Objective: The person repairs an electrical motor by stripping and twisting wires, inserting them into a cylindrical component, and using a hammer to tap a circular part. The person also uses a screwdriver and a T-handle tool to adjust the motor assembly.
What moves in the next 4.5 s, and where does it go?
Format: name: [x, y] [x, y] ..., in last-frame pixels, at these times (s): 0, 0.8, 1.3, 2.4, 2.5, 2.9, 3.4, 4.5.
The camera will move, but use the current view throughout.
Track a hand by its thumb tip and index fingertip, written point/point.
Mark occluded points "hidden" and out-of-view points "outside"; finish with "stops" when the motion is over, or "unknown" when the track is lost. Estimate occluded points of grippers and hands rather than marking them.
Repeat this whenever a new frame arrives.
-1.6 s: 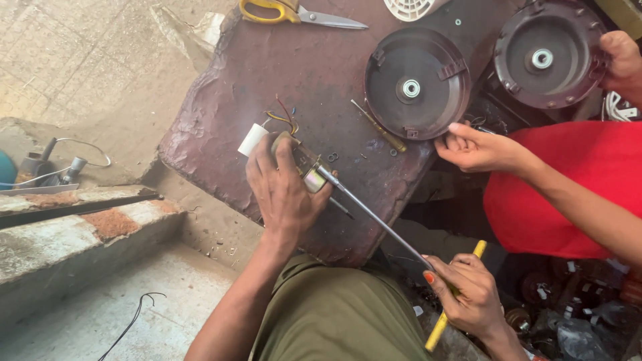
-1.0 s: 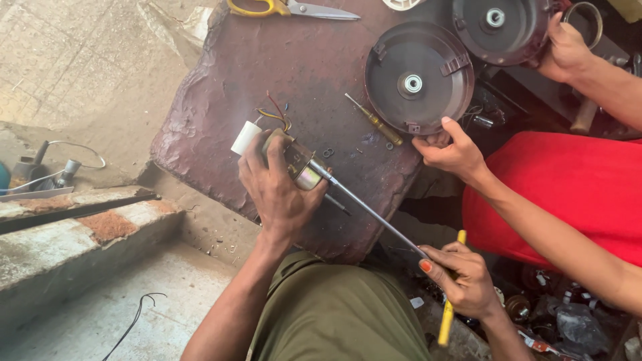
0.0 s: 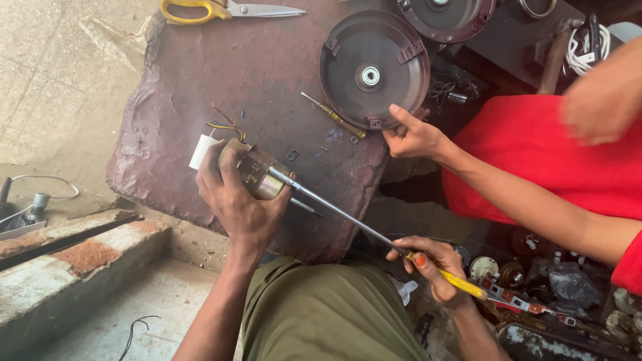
brass-colored electric motor: [253, 170] [251, 170] [257, 171] [250, 184] [249, 181] [249, 183] [258, 187] [234, 210]
yellow T-handle socket wrench: [369, 231] [373, 229] [379, 232] [377, 234] [383, 230] [386, 251] [339, 190] [275, 176]
left hand: [286, 179]/[239, 145] [284, 186]/[240, 147] [286, 188]/[243, 147] [284, 196]/[237, 159] [282, 214]/[205, 179] [276, 217]/[214, 195] [294, 194]/[221, 156] [252, 244]/[207, 212]
right hand: [421, 256]/[401, 242] [425, 279]/[438, 247] [408, 258]/[418, 241] [416, 260]/[403, 245] [425, 262]/[413, 244] [439, 283]/[428, 260] [360, 223]/[356, 199] [266, 239]/[206, 179]

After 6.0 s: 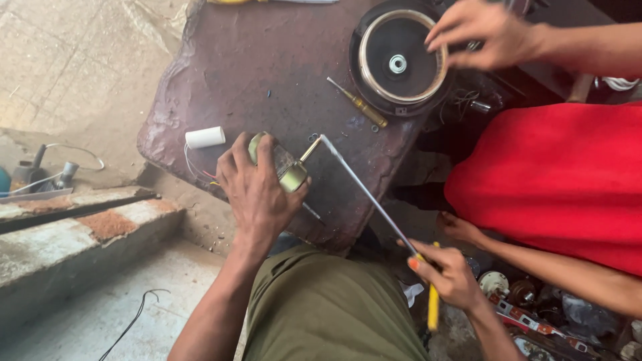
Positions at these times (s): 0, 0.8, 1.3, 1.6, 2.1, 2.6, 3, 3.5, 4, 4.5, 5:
brass-colored electric motor: [278, 163] [273, 160] [273, 159] [273, 159] [273, 159] [270, 157] [268, 160] [269, 163] [277, 168] [268, 173] [268, 173]
yellow T-handle socket wrench: [387, 219] [371, 234] [371, 234] [373, 231] [377, 225] [366, 229] [373, 227] [374, 223] [406, 226] [309, 108] [308, 128]
left hand: [303, 182]/[269, 137] [299, 181]/[268, 137] [297, 181]/[266, 135] [297, 181]/[267, 136] [297, 178]/[265, 136] [294, 177]/[265, 135] [296, 184]/[260, 136] [297, 174]/[265, 140] [305, 179]/[268, 131] [392, 130]/[388, 100] [403, 116]/[371, 110]
right hand: [414, 264]/[404, 244] [405, 264]/[386, 254] [454, 276]/[419, 261] [420, 292]/[458, 268] [408, 258]/[429, 243] [391, 269]/[402, 246] [404, 253]/[393, 249] [413, 245]/[397, 242] [453, 271]/[438, 246] [357, 162]/[340, 144] [363, 188]/[337, 148]

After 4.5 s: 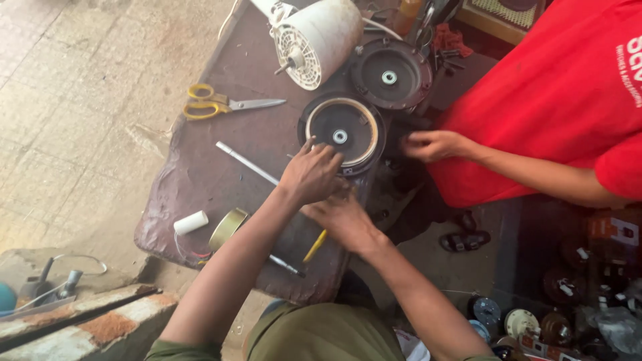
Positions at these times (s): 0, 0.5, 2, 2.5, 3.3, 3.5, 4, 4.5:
brass-colored electric motor: [233, 234] [233, 234] [233, 234] [233, 234] [233, 234] [245, 255] stops
yellow T-handle socket wrench: [273, 182] [275, 199] [281, 200] stops
left hand: [343, 186]/[334, 163] [351, 173]/[325, 173] [351, 168]/[332, 158] [251, 157]/[237, 144] [251, 308]/[243, 303] [259, 287]/[245, 282] [262, 282]/[252, 277] [260, 285]/[251, 279]
right hand: [322, 219]/[304, 206] [333, 241]/[302, 210] [361, 122]/[379, 119] [375, 146]/[380, 141] [293, 258]/[293, 242] [304, 294]/[308, 283] [310, 269]/[312, 261] [305, 273]/[310, 265]

